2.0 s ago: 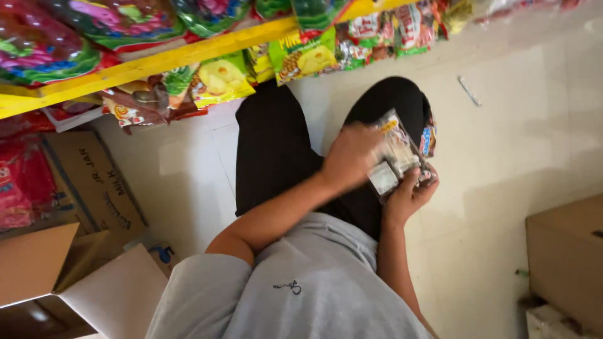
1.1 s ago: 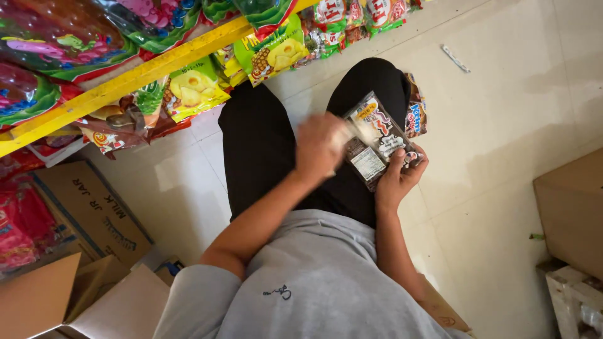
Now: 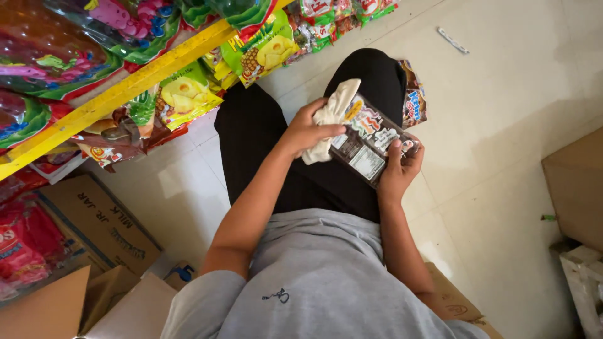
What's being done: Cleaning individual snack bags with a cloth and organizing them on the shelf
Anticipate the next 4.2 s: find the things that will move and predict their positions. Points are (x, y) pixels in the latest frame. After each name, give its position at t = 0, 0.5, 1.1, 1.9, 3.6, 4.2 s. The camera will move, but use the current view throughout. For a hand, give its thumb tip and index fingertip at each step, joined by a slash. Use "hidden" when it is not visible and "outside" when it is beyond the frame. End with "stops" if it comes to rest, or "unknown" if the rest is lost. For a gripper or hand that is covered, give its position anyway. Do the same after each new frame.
brown Krim Stix snack bag: (371, 141) (368, 174) (380, 177) (366, 167) (364, 143) (356, 152)
off-white cloth: (330, 119) (364, 144) (362, 137) (371, 117) (325, 149) (320, 143)
left hand: (347, 134)/(339, 107) (367, 163)/(370, 141) (365, 163)/(363, 136) (369, 130)/(375, 115) (377, 176)/(379, 166) (353, 168)/(354, 167)
right hand: (397, 140)/(405, 137) (370, 170)/(381, 147) (399, 166)/(401, 165) (403, 150)/(404, 150) (395, 143)/(392, 123) (361, 149)/(364, 121)

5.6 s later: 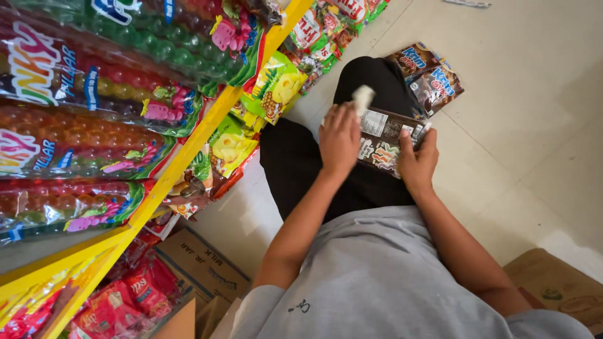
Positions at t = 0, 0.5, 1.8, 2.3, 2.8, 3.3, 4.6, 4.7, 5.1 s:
off-white cloth: (361, 100) (331, 112) (337, 117) (338, 90) (397, 125) (381, 143) (380, 143) (368, 142) (363, 146)
left hand: (360, 120)/(362, 109) (331, 111)/(321, 103) (342, 115)/(338, 104) (341, 87)/(342, 72) (390, 138)/(398, 117) (373, 153)/(378, 137) (369, 163)/(389, 146) (356, 163)/(373, 144) (363, 160)/(369, 143)
right hand: (404, 128)/(414, 131) (400, 129)/(412, 135) (402, 127)/(414, 130) (407, 138)/(417, 144) (405, 134)/(415, 135) (407, 129)/(420, 133) (392, 158)/(391, 154) (391, 168)/(390, 166) (382, 166)/(403, 126)

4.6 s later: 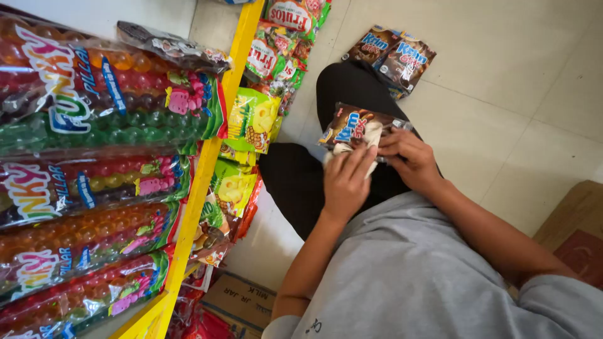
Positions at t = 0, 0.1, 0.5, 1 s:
off-white cloth: (364, 145) (354, 146) (351, 151) (349, 129)
left hand: (361, 166)/(372, 147) (351, 168)/(359, 147) (356, 164)/(355, 147) (354, 144)/(357, 133)
right hand: (380, 155)/(378, 152) (382, 165)/(381, 163) (376, 163)/(381, 120) (374, 169)/(380, 122)

